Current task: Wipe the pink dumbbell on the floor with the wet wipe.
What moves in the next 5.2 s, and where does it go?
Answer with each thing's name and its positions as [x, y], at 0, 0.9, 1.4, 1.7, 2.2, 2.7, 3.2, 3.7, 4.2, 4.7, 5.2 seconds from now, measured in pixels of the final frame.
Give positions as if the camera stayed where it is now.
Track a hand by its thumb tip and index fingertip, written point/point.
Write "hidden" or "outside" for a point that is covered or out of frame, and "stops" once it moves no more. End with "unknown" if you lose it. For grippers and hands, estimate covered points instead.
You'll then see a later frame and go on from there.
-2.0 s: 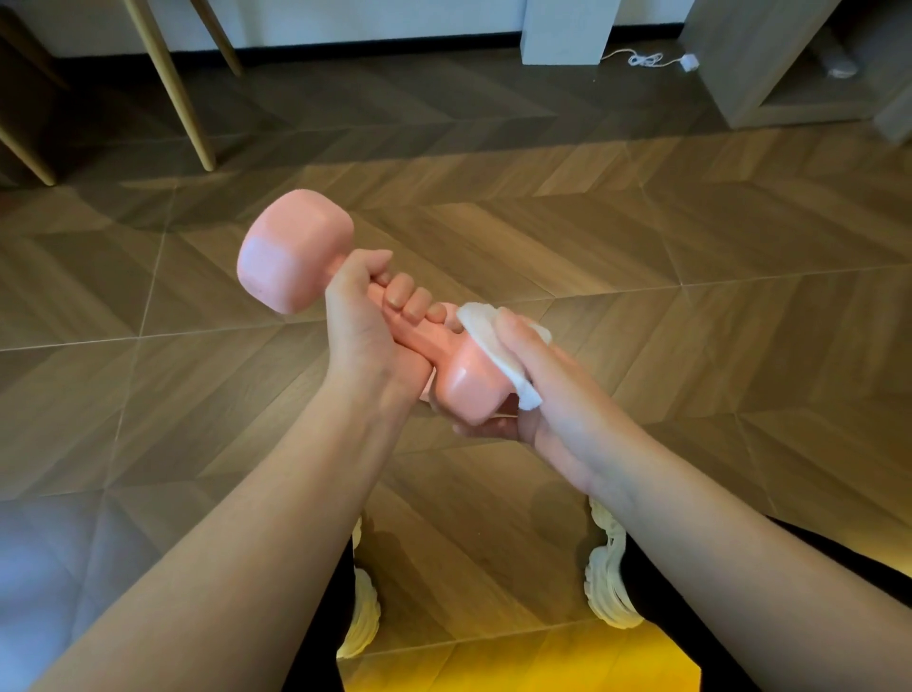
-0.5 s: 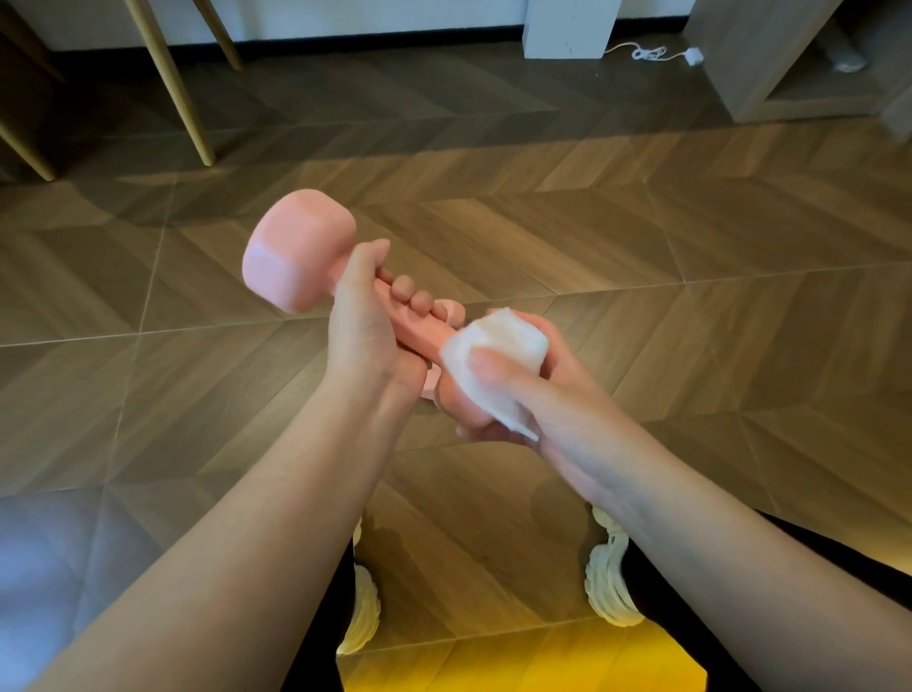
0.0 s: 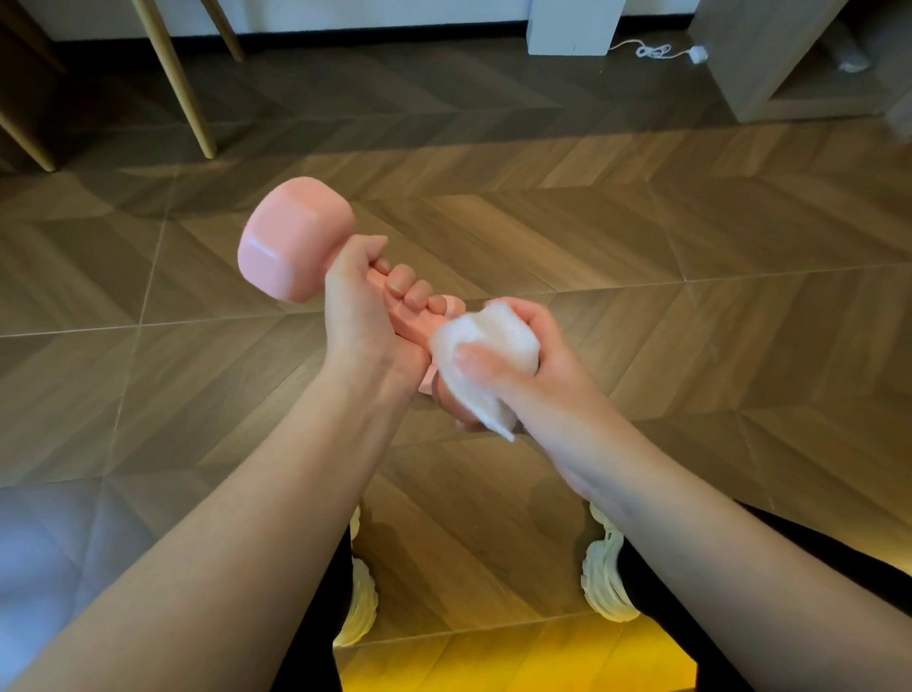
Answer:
white wet wipe: [486, 357] [503, 347] [501, 345] [522, 343] [502, 357] [506, 345] [520, 343] [516, 343] [500, 341] [505, 342] [505, 356]
right hand: [452, 360]/[475, 310] [476, 353]/[463, 326] [475, 336]/[462, 325] [491, 348]/[459, 329] [481, 358]/[484, 310] [484, 340]/[455, 337] [489, 356]/[460, 330] [487, 352]/[465, 330] [473, 326]/[460, 322] [485, 324]/[464, 329] [493, 330]/[466, 344]

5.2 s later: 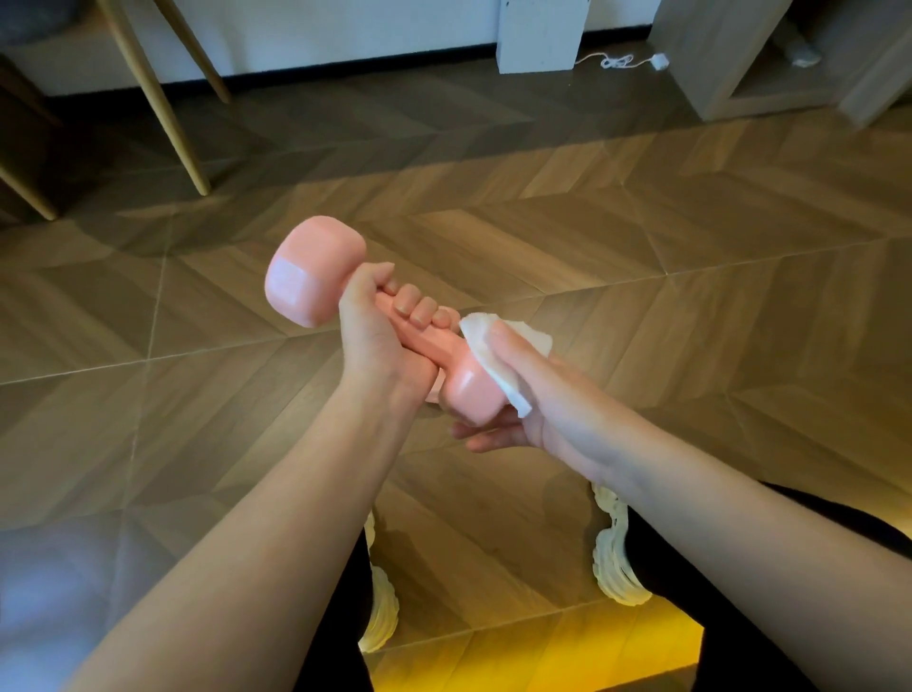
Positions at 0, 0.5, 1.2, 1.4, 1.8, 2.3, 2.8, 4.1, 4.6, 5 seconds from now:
pink dumbbell: [403, 327] [388, 331] [391, 334] [387, 332] [371, 327] [395, 328] stops
white wet wipe: [496, 352] [481, 368] [469, 374] [476, 374] [491, 359] [485, 353] [476, 362] [476, 355] [473, 361] [471, 370]
left hand: [400, 269]/[388, 296] [388, 274]/[374, 300] [390, 276]/[379, 301] [385, 275]/[372, 303] [364, 268]/[353, 291] [396, 269]/[383, 295] [390, 268]/[376, 294] [374, 265]/[373, 302] [371, 268]/[370, 303] [375, 272]/[372, 301]
right hand: [483, 330]/[460, 345] [462, 382]/[462, 348] [442, 374]/[451, 356] [452, 394]/[453, 344] [476, 353]/[443, 340] [465, 343]/[447, 350] [455, 365]/[452, 334] [455, 370]/[463, 331] [444, 378]/[461, 333] [445, 385]/[467, 328]

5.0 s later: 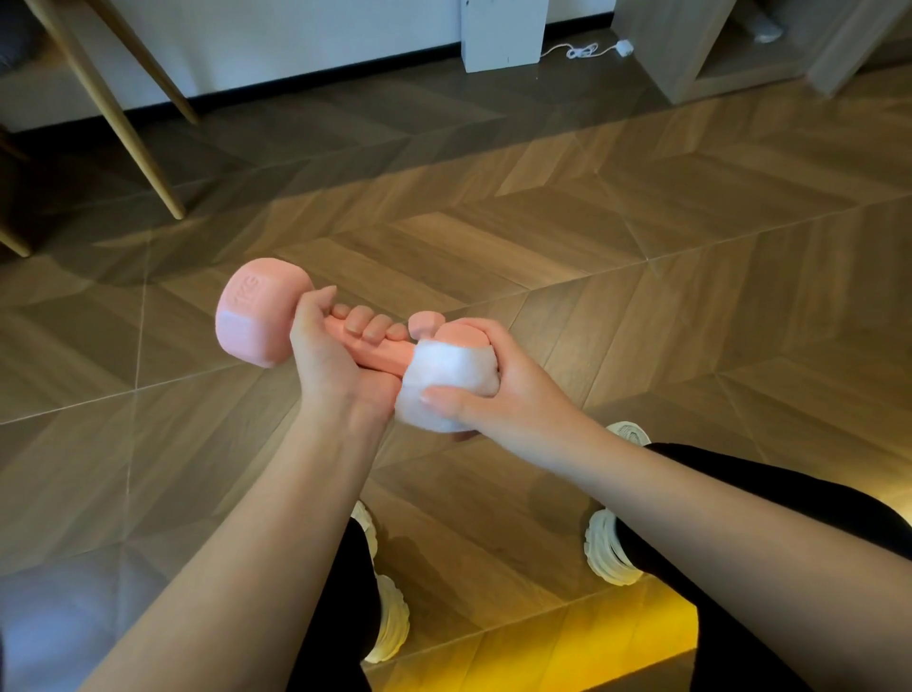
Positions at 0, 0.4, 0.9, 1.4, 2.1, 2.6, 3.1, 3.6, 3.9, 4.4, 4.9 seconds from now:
white wet wipe: [446, 380] [466, 362] [474, 358] [454, 387] [452, 383] [449, 374] [473, 354] [454, 378] [486, 362] [463, 371] [472, 372]
left hand: [344, 289]/[341, 320] [357, 297]/[351, 323] [352, 294]/[347, 318] [362, 294]/[357, 321] [359, 292]/[351, 321] [354, 296]/[343, 325] [358, 293]/[345, 318] [367, 291]/[352, 317] [370, 283]/[354, 309] [363, 278]/[351, 311] [354, 279]/[338, 309]
right hand: [419, 399]/[440, 338] [450, 342]/[430, 344] [461, 332]/[438, 339] [418, 418]/[450, 328] [425, 400]/[440, 344] [426, 387]/[429, 348] [450, 341]/[427, 350] [427, 373]/[439, 355] [452, 337]/[439, 353] [446, 347]/[441, 353] [440, 350]/[422, 367]

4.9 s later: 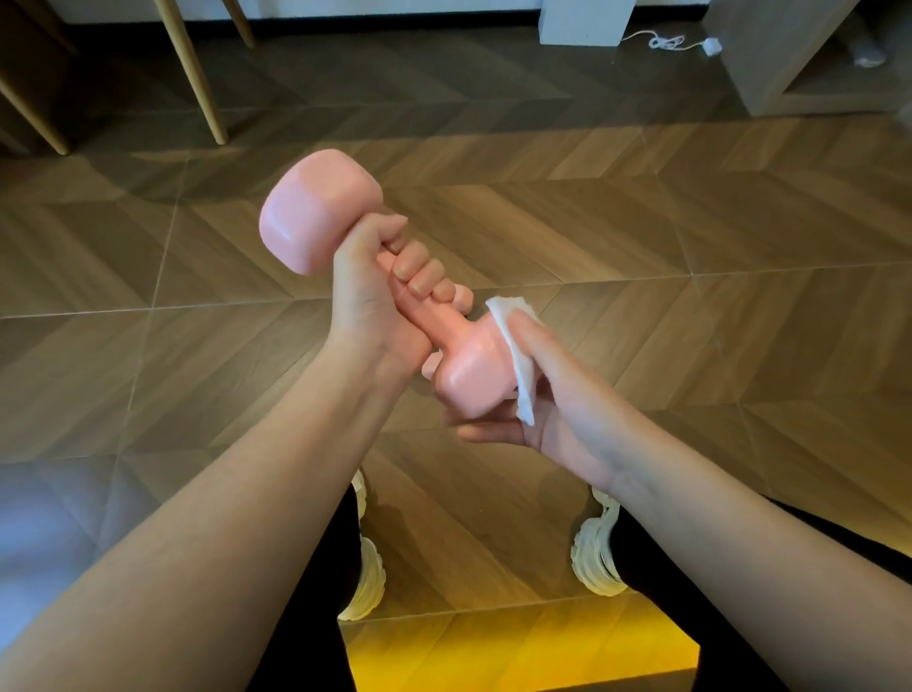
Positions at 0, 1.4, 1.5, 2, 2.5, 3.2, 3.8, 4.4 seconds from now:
pink dumbbell: [408, 295] [447, 323] [450, 324] [458, 306] [447, 313] [446, 305] [449, 300] [446, 309]
white wet wipe: [517, 350] [500, 377] [493, 367] [510, 363] [503, 374] [506, 365] [517, 362] [492, 357]
left hand: [410, 226]/[390, 254] [477, 265]/[450, 282] [485, 270]/[453, 290] [498, 241]/[474, 274] [476, 234]/[453, 269] [476, 228]/[451, 265] [477, 234]/[456, 254] [472, 239]/[456, 264]
right hand: [492, 318]/[460, 335] [491, 440]/[494, 377] [485, 450]/[480, 379] [494, 422]/[495, 369] [484, 426]/[495, 376] [486, 414]/[496, 366] [485, 401]/[508, 352] [484, 428]/[479, 369]

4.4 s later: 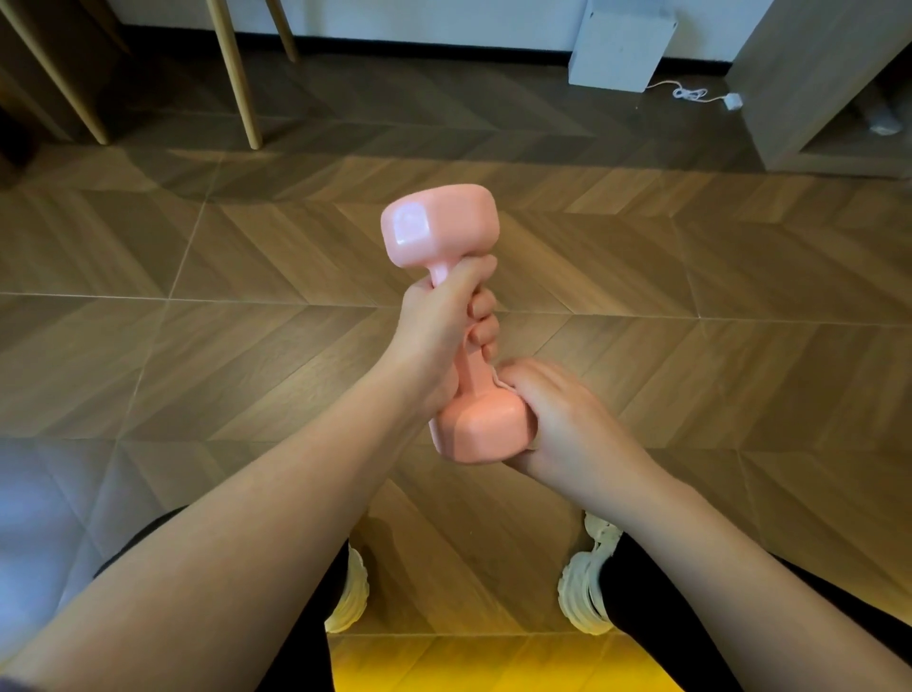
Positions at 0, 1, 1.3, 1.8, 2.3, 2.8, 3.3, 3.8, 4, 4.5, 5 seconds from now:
pink dumbbell: [463, 331] [464, 329] [465, 326] [458, 339] [464, 334] [466, 338] [468, 335] [472, 333] [470, 339] [462, 357] [464, 376]
white wet wipe: [502, 381] [518, 392] [513, 387] [514, 412] [504, 386] [501, 393] [508, 392] [521, 391] [511, 411] [516, 430] [563, 345]
left hand: [494, 267]/[477, 289] [497, 272]/[477, 286] [501, 265]/[488, 286] [497, 279]/[472, 296] [499, 278]/[472, 291] [507, 286]/[484, 301] [510, 280]/[492, 296] [514, 289]/[485, 299] [512, 288]/[490, 303] [524, 300]/[508, 313] [528, 327]/[491, 364]
right hand: [487, 450]/[488, 391] [484, 446]/[506, 396] [492, 446]/[499, 390] [478, 453]/[504, 399] [464, 461]/[482, 395] [463, 463]/[488, 405] [474, 458]/[500, 401] [492, 451]/[508, 391] [491, 454]/[500, 406] [522, 438]/[527, 442] [580, 365]/[567, 312]

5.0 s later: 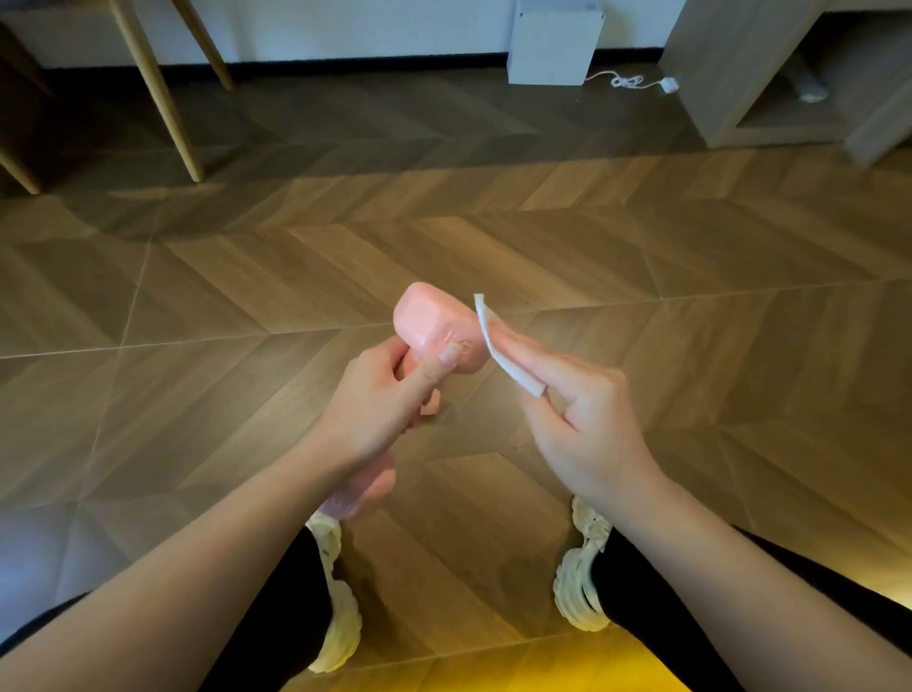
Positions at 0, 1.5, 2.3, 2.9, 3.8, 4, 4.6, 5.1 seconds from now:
pink dumbbell: [403, 399] [417, 412] [415, 428] [400, 408] [413, 341] [370, 334] [334, 310] [350, 327]
white wet wipe: [502, 354] [511, 335] [485, 340] [497, 348] [527, 393] [491, 401] [437, 323] [433, 381]
left hand: [459, 342]/[434, 382] [494, 400]/[454, 408] [496, 402]/[464, 421] [499, 445]/[451, 401] [452, 337]/[457, 382] [411, 295]/[415, 306] [340, 244]/[336, 290] [350, 258]/[346, 300]
right hand: [522, 372]/[501, 320] [540, 361]/[500, 334] [520, 361]/[492, 320] [488, 383]/[467, 351] [495, 334]/[485, 340] [468, 340]/[444, 341] [474, 314]/[450, 263] [416, 370]/[432, 331]

